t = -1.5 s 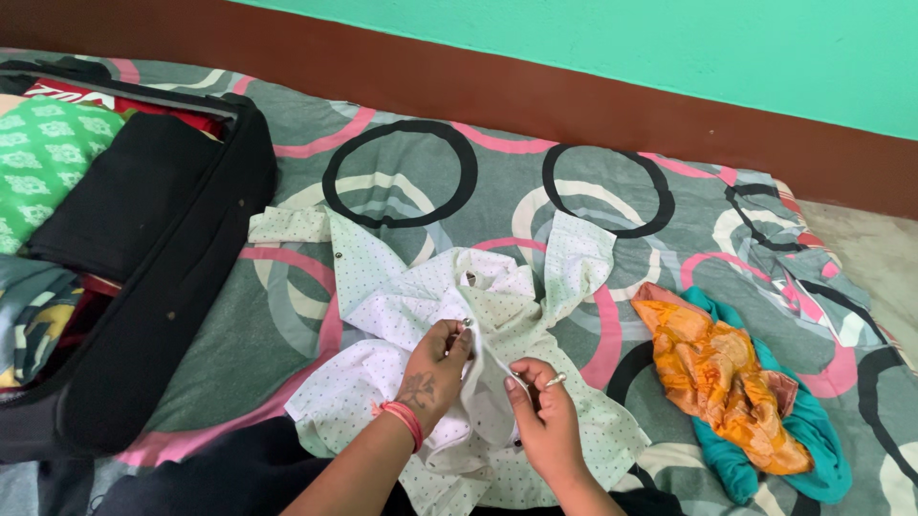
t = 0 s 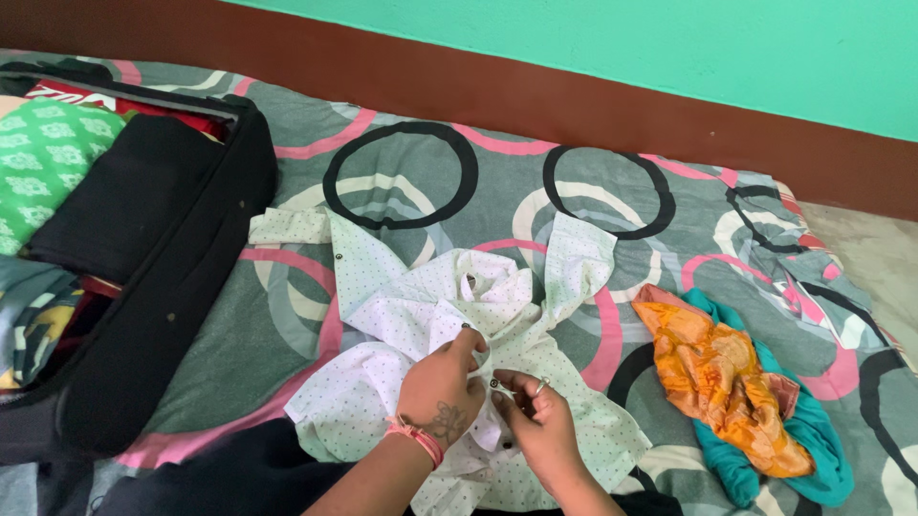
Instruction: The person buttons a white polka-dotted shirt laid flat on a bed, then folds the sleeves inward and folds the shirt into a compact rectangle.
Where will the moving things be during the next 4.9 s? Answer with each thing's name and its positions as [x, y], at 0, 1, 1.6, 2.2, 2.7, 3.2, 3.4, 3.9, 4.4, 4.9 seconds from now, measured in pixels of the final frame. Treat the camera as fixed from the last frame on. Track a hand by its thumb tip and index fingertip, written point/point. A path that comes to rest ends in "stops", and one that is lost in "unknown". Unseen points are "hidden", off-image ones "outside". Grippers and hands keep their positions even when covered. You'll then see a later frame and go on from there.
left hand: [474, 383]/[478, 349] [475, 392]/[481, 357] [486, 383]/[467, 342] [487, 400]/[479, 352] [486, 387]/[479, 355] [496, 375]/[481, 359] [492, 367]/[476, 345] [494, 378]/[486, 346] stops
right hand: [498, 399]/[494, 377] [503, 394]/[503, 384] [499, 393]/[500, 388] [498, 407]/[491, 372] [506, 394]/[510, 387] [510, 390]/[512, 383] [517, 383]/[519, 372] [513, 381]/[499, 392] [505, 394]/[495, 390] [494, 397]/[492, 397]

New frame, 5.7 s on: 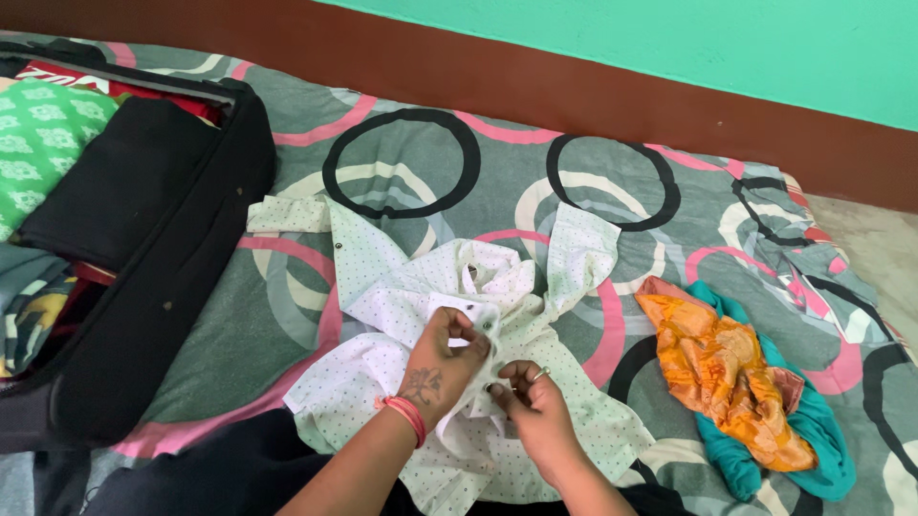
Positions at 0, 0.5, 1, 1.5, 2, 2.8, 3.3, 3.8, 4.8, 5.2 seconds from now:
left hand: [482, 342]/[470, 328] [481, 398]/[456, 372] [475, 387]/[458, 388] [486, 371]/[471, 386] [482, 395]/[477, 387] [484, 378]/[484, 380] [487, 394]/[483, 384] [484, 396]/[478, 385] [494, 389]/[492, 382] [493, 382]/[483, 379]
right hand: [495, 389]/[500, 378] [503, 382]/[497, 371] [497, 393]/[492, 383] [497, 396]/[492, 384] [494, 395]/[500, 387] [498, 388]/[504, 385] [499, 393]/[501, 388] [504, 393]/[504, 376] [510, 384]/[508, 395] [506, 379]/[504, 389]

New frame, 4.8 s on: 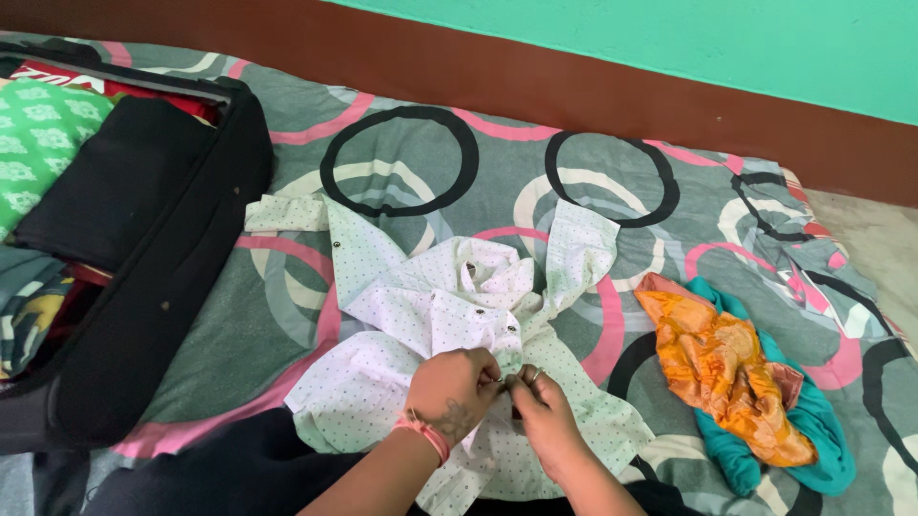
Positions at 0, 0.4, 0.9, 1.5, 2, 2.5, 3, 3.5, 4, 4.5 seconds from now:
left hand: [495, 387]/[493, 380] [494, 380]/[484, 377] [492, 380]/[481, 381] [468, 334]/[472, 344] [471, 362]/[459, 333] [446, 406]/[440, 393] [467, 410]/[451, 368] [448, 427]/[447, 412] [463, 421]/[459, 398] [448, 402]/[443, 394]
right hand: [510, 381]/[509, 392] [506, 377]/[505, 387] [496, 392]/[495, 387] [491, 398]/[515, 362] [532, 376]/[536, 351] [515, 400]/[499, 383] [514, 373]/[527, 363] [508, 406]/[496, 372] [497, 412]/[498, 400] [491, 412]/[484, 405]

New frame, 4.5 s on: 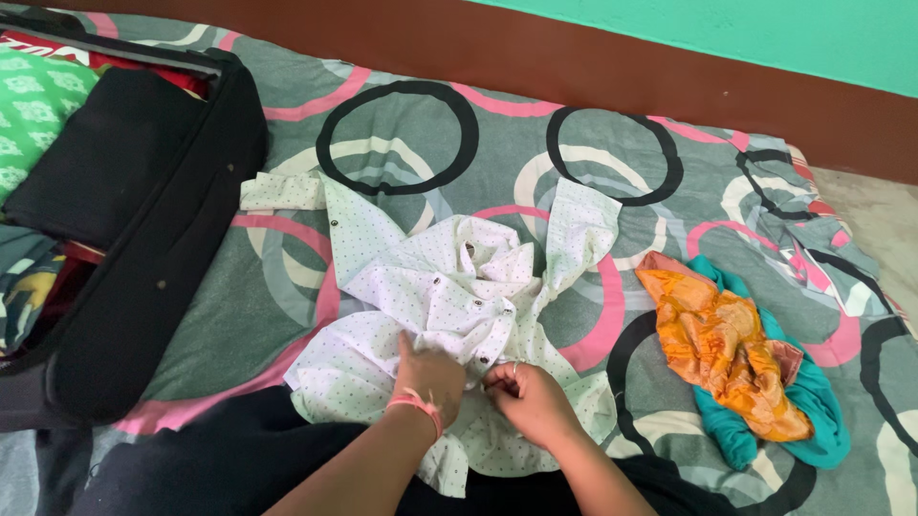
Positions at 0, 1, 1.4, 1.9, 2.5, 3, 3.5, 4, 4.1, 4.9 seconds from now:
left hand: [448, 385]/[443, 378] [488, 367]/[484, 362] [484, 368]/[486, 361] [485, 369]/[478, 375] [487, 374]/[480, 383] [494, 351]/[485, 379] [492, 348]/[494, 372] [493, 330]/[471, 347] [505, 360]/[467, 356] [462, 432]/[454, 410]
right hand: [490, 394]/[484, 388] [501, 368]/[503, 354] [502, 371]/[500, 352] [494, 375]/[493, 339] [500, 378]/[497, 360] [499, 373]/[506, 366] [505, 366]/[506, 362] [491, 404]/[496, 384] [485, 408]/[483, 392] [492, 402]/[490, 393]

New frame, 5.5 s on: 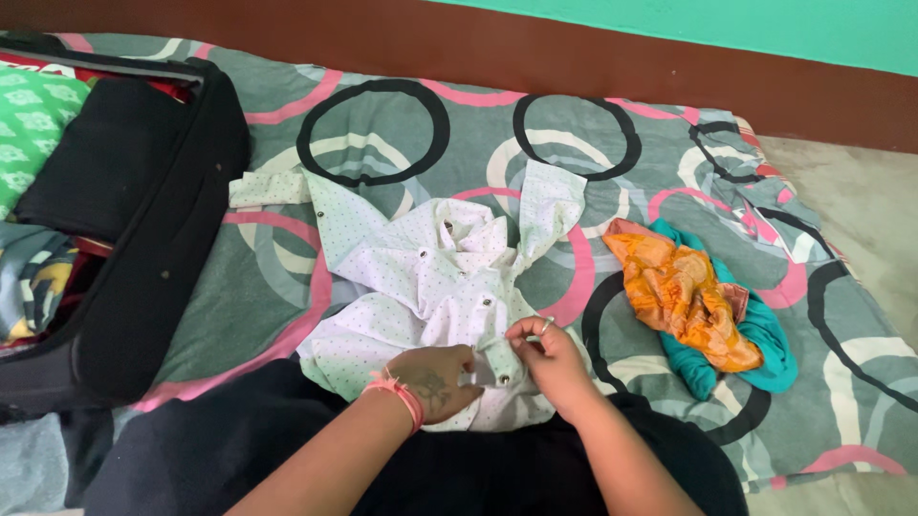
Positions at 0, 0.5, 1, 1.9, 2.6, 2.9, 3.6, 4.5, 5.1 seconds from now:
left hand: [479, 392]/[466, 374] [461, 415]/[441, 371] [467, 393]/[457, 380] [463, 354]/[465, 343] [461, 355]/[478, 337] [460, 348]/[470, 337] [475, 357]/[463, 323] [473, 341]/[474, 313] [468, 337]/[462, 308]
right hand: [511, 344]/[507, 339] [491, 383]/[484, 368] [487, 389]/[486, 378] [484, 356]/[478, 355] [483, 362]/[477, 355] [488, 360]/[484, 352] [477, 366]/[469, 327] [484, 345]/[481, 341] [494, 352]/[481, 342]

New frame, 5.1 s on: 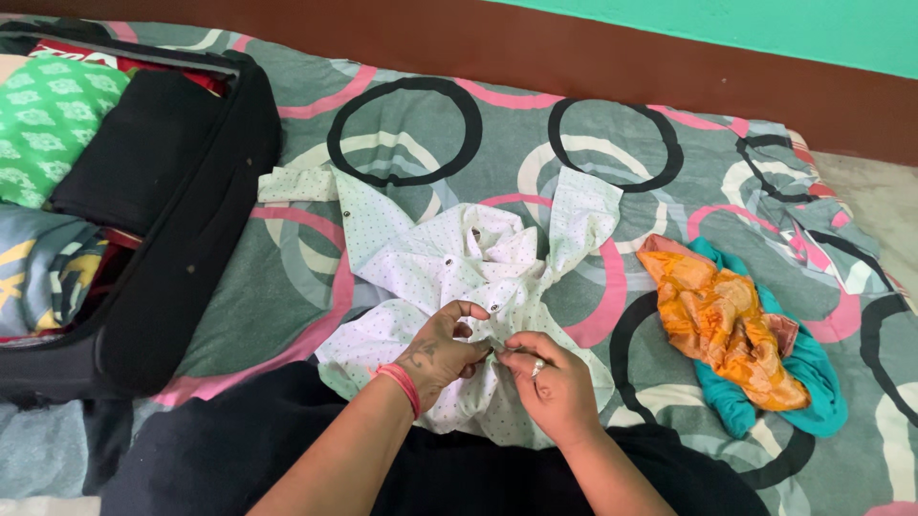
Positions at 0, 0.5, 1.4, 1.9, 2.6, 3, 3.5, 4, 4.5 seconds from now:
white polka-dotted shirt: [470, 304] [466, 304] [476, 317] [476, 305] [559, 444] [540, 145] [491, 226] [473, 261] [469, 323]
left hand: [491, 350]/[485, 318] [492, 350]/[488, 326] [440, 289]/[438, 265] [438, 284]/[437, 249] [321, 441]/[339, 393] [383, 7]/outside [336, 285]/[372, 261] [311, 303]/[319, 306] [260, 397]/[280, 386]
right hand: [517, 367]/[504, 356] [500, 367]/[499, 342] [534, 257]/[526, 235] [602, 268]/[601, 255] [837, 465]/[817, 419] outside [646, 344]/[622, 321] [642, 382]/[630, 366] [665, 453]/[649, 442]

